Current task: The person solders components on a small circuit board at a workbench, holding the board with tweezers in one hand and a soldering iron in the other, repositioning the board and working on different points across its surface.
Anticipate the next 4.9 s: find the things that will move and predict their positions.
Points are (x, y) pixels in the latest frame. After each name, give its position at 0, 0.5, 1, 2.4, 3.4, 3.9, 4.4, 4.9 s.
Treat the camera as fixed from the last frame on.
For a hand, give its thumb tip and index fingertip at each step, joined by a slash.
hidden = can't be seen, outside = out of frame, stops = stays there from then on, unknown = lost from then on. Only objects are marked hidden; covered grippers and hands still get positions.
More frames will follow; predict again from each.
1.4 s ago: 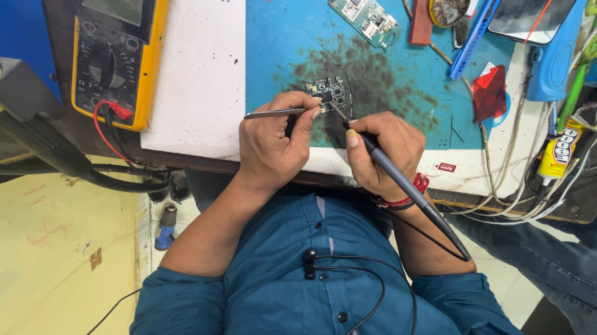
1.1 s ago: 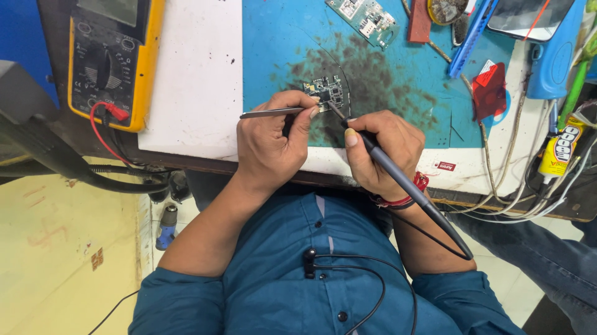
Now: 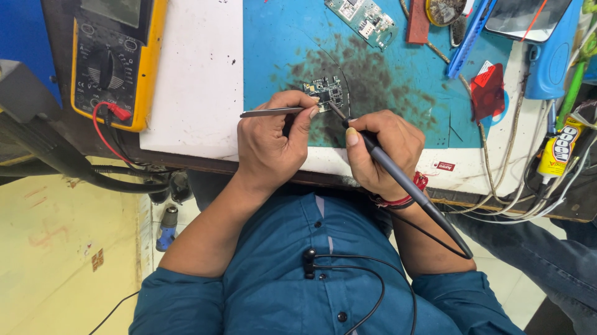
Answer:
metal tweezers: (280, 111) (280, 112) (279, 113) (266, 83) (261, 79) (271, 82) stops
dark gray soldering iron: (396, 173) (397, 174) (397, 173) (367, 156) (398, 171) stops
left hand: (314, 107)/(309, 100) (314, 106)/(309, 101) (314, 107)/(309, 101) (306, 83)/(304, 79) (305, 85)/(302, 82) (310, 87)/(307, 85) stops
right hand: (351, 128)/(357, 125) (353, 129)/(358, 126) (354, 128)/(360, 127) (340, 123)/(348, 106) (351, 126)/(358, 125) stops

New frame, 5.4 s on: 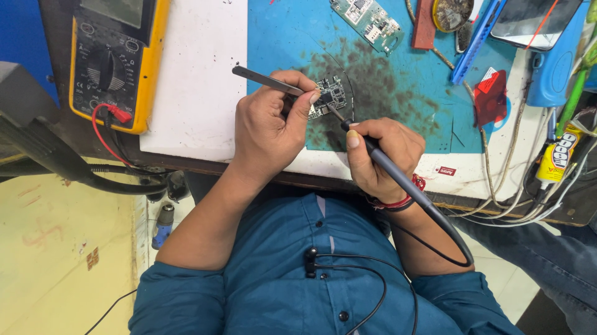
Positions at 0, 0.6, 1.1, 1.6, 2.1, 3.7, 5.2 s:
dark gray soldering iron: (396, 172) (398, 155) (452, 115) (402, 146) (400, 175) stops
right hand: (351, 129)/(358, 130) (369, 125)/(393, 110) (472, 105)/(435, 95) (377, 113)/(388, 99) (351, 129)/(357, 126) stops

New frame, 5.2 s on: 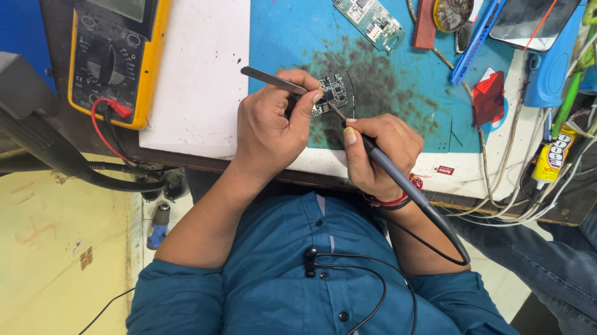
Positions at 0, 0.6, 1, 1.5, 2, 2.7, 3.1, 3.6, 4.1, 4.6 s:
dark gray soldering iron: (395, 172) (398, 171) (391, 156) (409, 174) (408, 174) (403, 173) stops
right hand: (349, 126)/(354, 125) (355, 126)/(364, 122) (353, 128)/(369, 114) (359, 126)/(363, 125) stops

